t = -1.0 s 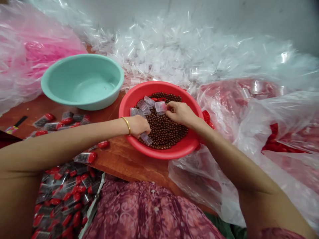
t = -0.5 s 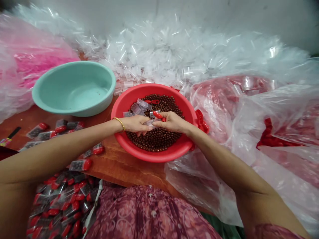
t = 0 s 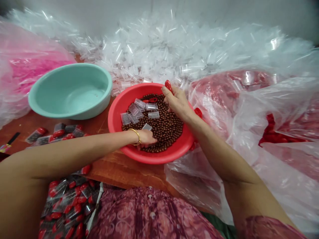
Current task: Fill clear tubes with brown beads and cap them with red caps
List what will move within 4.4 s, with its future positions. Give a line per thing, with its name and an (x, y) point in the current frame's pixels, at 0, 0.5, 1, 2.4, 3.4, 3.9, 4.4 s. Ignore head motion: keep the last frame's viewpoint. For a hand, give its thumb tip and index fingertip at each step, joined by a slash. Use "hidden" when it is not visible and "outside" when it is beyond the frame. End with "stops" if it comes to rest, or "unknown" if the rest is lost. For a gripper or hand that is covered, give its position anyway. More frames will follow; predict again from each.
clear plastic tube: (147, 128) (163, 118) (158, 109) (161, 110) (162, 107) (152, 99) (158, 104)
red cap: (168, 86) (182, 86) (181, 88) (164, 104) (153, 129) (157, 126) (165, 96)
left hand: (157, 141)/(149, 147) (168, 116)/(167, 115) (162, 113)/(163, 109) (164, 114)/(162, 112) (161, 112)/(161, 110) (155, 105)/(152, 101) (158, 111)/(157, 107)
right hand: (162, 86)/(160, 93) (183, 81)/(169, 91) (170, 89)/(165, 91) (168, 108)/(169, 106) (166, 108)/(167, 109) (152, 127)/(157, 127) (165, 101)/(164, 99)

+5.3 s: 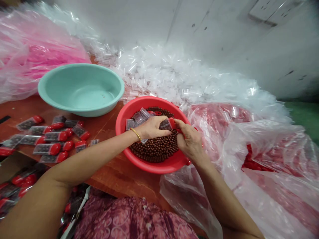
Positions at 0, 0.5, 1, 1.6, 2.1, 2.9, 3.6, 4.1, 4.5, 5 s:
clear plastic tube: (165, 125) (163, 129) (165, 133) (162, 132) (166, 136) (165, 141) (148, 122) hidden hidden hidden
red cap: (172, 123) (169, 129) (169, 132) (166, 131) (170, 136) (169, 140) (153, 120) hidden hidden hidden
clear plastic tube: (145, 138) (145, 138) (145, 138) (145, 138) (145, 138) (145, 138) (145, 138) (143, 139) (147, 138) (150, 142)
left hand: (169, 133)/(166, 129) (162, 135)/(160, 133) (164, 137)/(164, 135) (163, 136)/(161, 136) (167, 141)/(166, 137) (165, 144)/(164, 141) (149, 128)/(145, 125) unknown
right hand: (180, 134)/(171, 118) (176, 139)/(169, 122) (173, 139)/(166, 127) (166, 138)/(164, 123) unknown

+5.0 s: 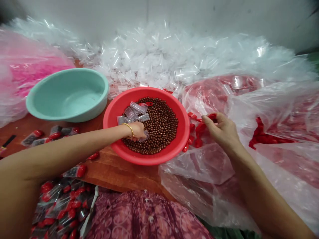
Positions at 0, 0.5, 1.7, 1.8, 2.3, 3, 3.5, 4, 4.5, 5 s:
clear plastic tube: (144, 135) (161, 115) (162, 125) (165, 120) (155, 116) (152, 121) (152, 121) (151, 119) (148, 118) (154, 131)
red cap: (211, 118) (208, 117) (189, 111) (190, 112) (172, 110) (164, 110) (161, 112) (159, 115) (155, 117) (164, 131)
left hand: (146, 138)/(142, 141) (163, 119)/(161, 119) (164, 128)/(163, 129) (165, 125)/(165, 124) (161, 126)/(161, 117) (155, 131)/(156, 127) (157, 130)/(157, 125) (157, 127)/(157, 122) (153, 126)/(151, 124) (158, 139)/(156, 136)
right hand: (200, 115)/(203, 122) (216, 115)/(219, 119) (183, 114)/(178, 116) (188, 111)/(180, 116) (173, 114)/(171, 110) (159, 119)/(159, 113) (163, 115)/(160, 115) (162, 123)/(155, 109) (160, 125)/(152, 109) (170, 105)/(156, 108)

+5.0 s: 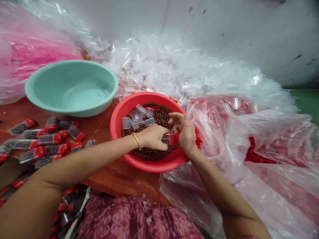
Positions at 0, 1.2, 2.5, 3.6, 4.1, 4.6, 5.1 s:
clear plastic tube: (166, 139) (68, 147) hidden hidden hidden hidden hidden
red cap: (173, 139) (78, 146) hidden hidden hidden hidden hidden
clear plastic tube: (150, 122) (150, 122) (159, 113) (160, 124) (163, 120) (162, 122) (161, 128)
red cap: hidden hidden hidden (172, 125) (174, 117) (168, 118) (166, 126)
left hand: (165, 146)/(163, 143) (69, 142)/(71, 141) (162, 121)/(162, 122) (169, 132)/(167, 126) (167, 128)/(166, 123) (166, 130)/(166, 126) (166, 135)/(162, 132)
right hand: (185, 115)/(168, 115) (196, 133)/(197, 136) unknown

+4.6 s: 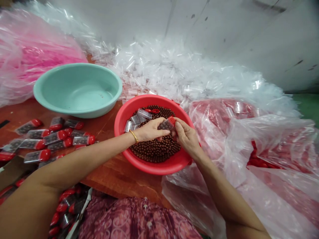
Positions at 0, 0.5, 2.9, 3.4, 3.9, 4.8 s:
red cap: (171, 121) (170, 128) hidden hidden hidden hidden
bunch of red-capped filled tubes: (52, 139) (52, 139) (56, 138) (72, 205) stops
clear plastic tube: hidden hidden (147, 132) (147, 132) (147, 132) (158, 134)
left hand: (170, 133)/(169, 129) (169, 138)/(165, 134) (69, 118)/(59, 113) unknown
right hand: (175, 123)/(167, 119) (172, 134)/(164, 126) unknown

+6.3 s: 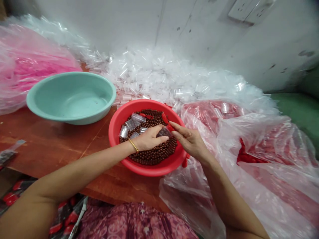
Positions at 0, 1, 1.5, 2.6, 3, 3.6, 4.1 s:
clear plastic tube: (164, 133) (165, 142) (161, 128) hidden hidden hidden hidden
red cap: (169, 127) (170, 142) (165, 126) hidden hidden hidden hidden
clear plastic tube: (135, 136) (135, 136) (135, 136) (135, 136) (139, 138) (154, 121) (164, 126)
red cap: hidden hidden hidden hidden (191, 153) (198, 150) (213, 145)
left hand: (169, 138)/(168, 135) (169, 149)/(165, 142) (166, 130)/(164, 132) unknown
right hand: (172, 133)/(166, 123) (167, 129)/(163, 114) (157, 138)/(165, 122) (185, 154)/(187, 154) (188, 154)/(189, 151) (194, 153)/(196, 145) (205, 144)/(206, 143)

